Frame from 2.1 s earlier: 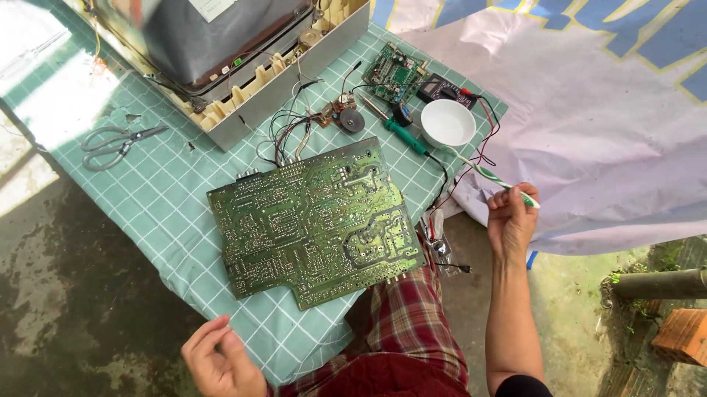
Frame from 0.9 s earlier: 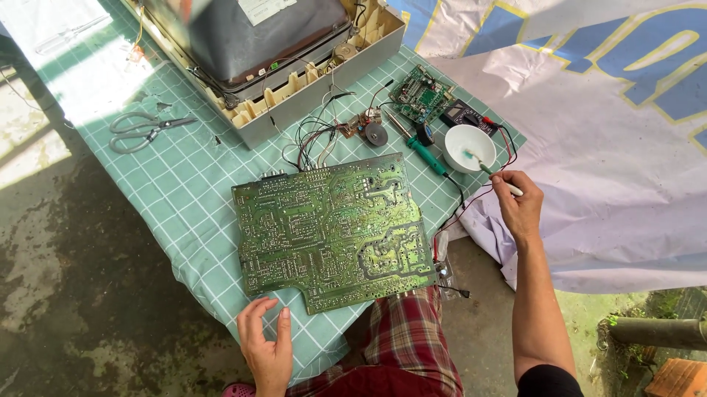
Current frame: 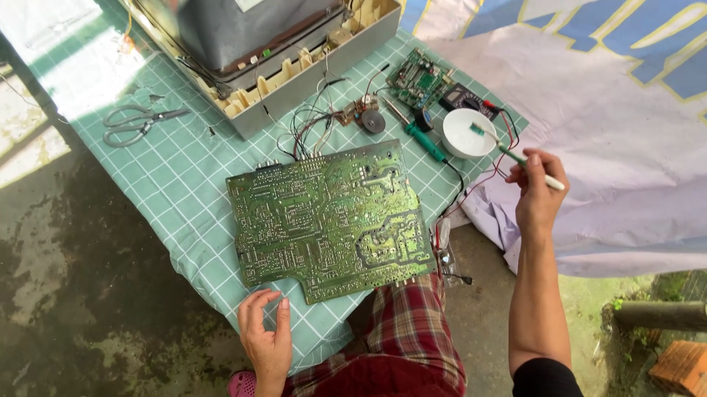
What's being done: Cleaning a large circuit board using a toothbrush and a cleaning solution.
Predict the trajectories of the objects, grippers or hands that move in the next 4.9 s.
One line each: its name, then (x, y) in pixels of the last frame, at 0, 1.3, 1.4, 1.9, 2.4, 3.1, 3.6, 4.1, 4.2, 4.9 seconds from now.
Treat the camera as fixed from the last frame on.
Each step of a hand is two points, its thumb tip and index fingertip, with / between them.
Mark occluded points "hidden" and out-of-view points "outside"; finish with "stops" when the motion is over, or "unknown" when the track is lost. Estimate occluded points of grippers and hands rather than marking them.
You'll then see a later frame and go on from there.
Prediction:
green and white toothbrush: (517, 158) (473, 285) (466, 286) (468, 270) (464, 276) (470, 263) (464, 266) (459, 270) (458, 259) (460, 263)
left hand: (289, 305)/(281, 299) (319, 308)/(290, 286) (324, 306)/(287, 279) (327, 304)/(282, 274) stops
right hand: (531, 158)/(523, 153) (486, 282)/(489, 286) (479, 284)/(481, 288) (480, 272)/(483, 273) (477, 272)/(479, 275) (481, 260)/(483, 262) (477, 261)/(478, 264) (473, 264)/(474, 267) (471, 257)/(473, 258) (474, 265)/(476, 266)

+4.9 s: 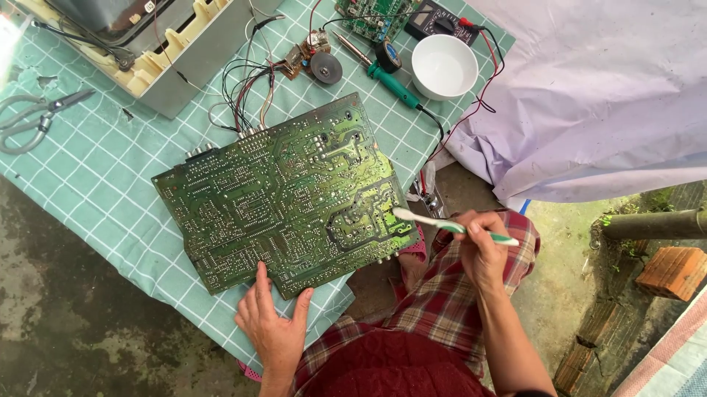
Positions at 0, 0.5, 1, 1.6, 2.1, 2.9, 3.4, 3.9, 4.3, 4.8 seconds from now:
green and white toothbrush: (454, 227) (452, 216) (447, 212) (452, 226) (453, 239) (435, 210) (437, 213) (435, 220) (496, 212) (494, 86)
right hand: (470, 228)/(472, 228) (468, 220)/(470, 221) (464, 217)/(466, 218) (469, 227)/(471, 230) (469, 236)/(471, 239) (455, 212)/(456, 213) (453, 214)/(456, 214) (453, 220)/(456, 221) (511, 208)/(516, 212) (498, 90)/(501, 84)

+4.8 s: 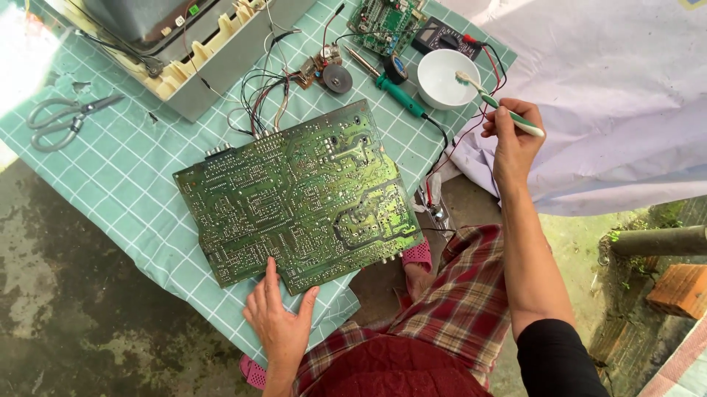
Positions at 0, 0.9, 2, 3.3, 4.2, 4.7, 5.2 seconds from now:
green and white toothbrush: (498, 106) (500, 96) (519, 107) (459, 216) (452, 226) (463, 252) (453, 262)
right hand: (502, 109)/(505, 104) (506, 98)/(507, 95) (529, 114)/(532, 109) (473, 204)/(472, 213) (469, 221)/(469, 228) (480, 246)/(479, 252) (470, 254)/(470, 261)

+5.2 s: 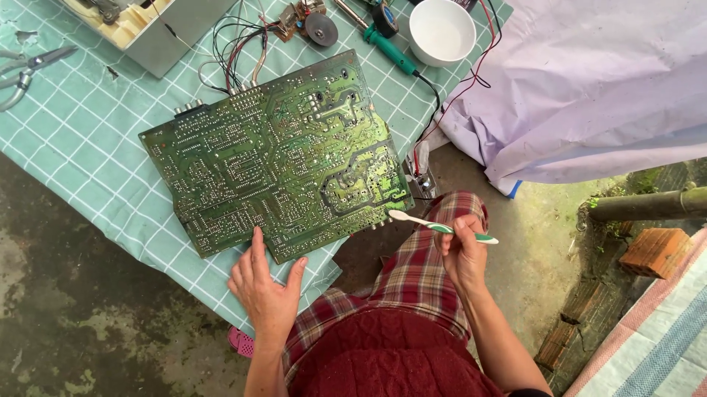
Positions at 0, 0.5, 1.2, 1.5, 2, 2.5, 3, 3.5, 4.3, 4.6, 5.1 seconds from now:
green and white toothbrush: (442, 228) (430, 217) (450, 215) (420, 226) (432, 216) (444, 208) (456, 206) (462, 212) (439, 222) (464, 220) (493, 179)
right hand: (459, 220)/(459, 227) (445, 209)/(444, 216) (460, 206)/(463, 211) (432, 220)/(436, 220) (441, 213)/(446, 214) (451, 204)/(457, 206) (462, 202)/(468, 205) (469, 206)/(474, 209) (451, 215)/(454, 217) (474, 214)/(476, 219) (512, 173)/(510, 181)

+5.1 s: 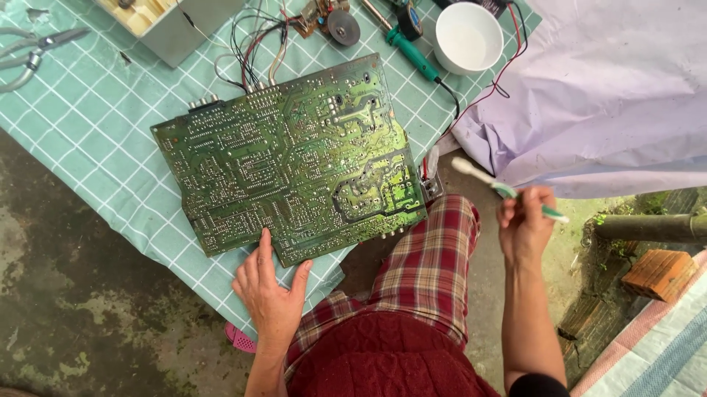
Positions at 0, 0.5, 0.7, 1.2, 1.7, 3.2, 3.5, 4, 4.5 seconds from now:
green and white toothbrush: (508, 191) (511, 65) (506, 66) (530, 58) (527, 70) (462, 230) (425, 237) (444, 228) (438, 238)
right hand: (528, 186)/(526, 194) (522, 62)/(522, 68) (523, 60)/(521, 67) (544, 56)/(548, 62) (539, 69)/(544, 76) (467, 235)/(474, 233) (436, 240)/(440, 238) (453, 232)/(459, 231) (448, 241)/(454, 239)

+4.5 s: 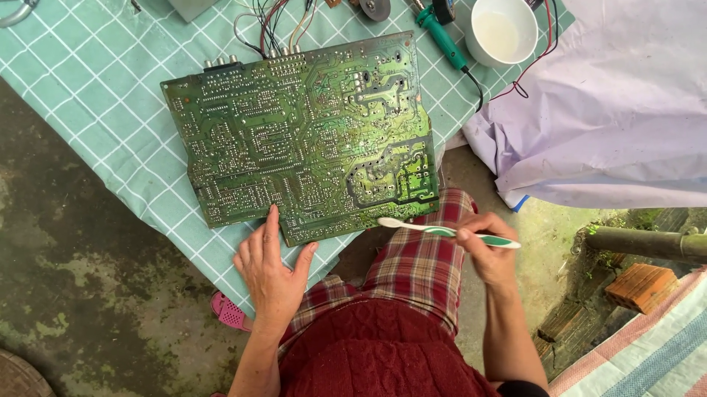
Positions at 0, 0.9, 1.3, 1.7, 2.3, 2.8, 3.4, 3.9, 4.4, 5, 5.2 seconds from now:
green and white toothbrush: (447, 233) (427, 236) (446, 234) (477, 231) (449, 219) (458, 192) (463, 168) (470, 159) (464, 153) (467, 153) (470, 197)
right hand: (458, 237)/(464, 236) (441, 240)/(446, 236) (458, 239)/(464, 236) (485, 236)/(491, 236) (465, 220)/(470, 220) (471, 194)/(477, 197) (478, 174)/(483, 177) (480, 169)/(485, 171) (481, 162)/(485, 166) (485, 163)/(489, 167) (487, 198)/(492, 203)

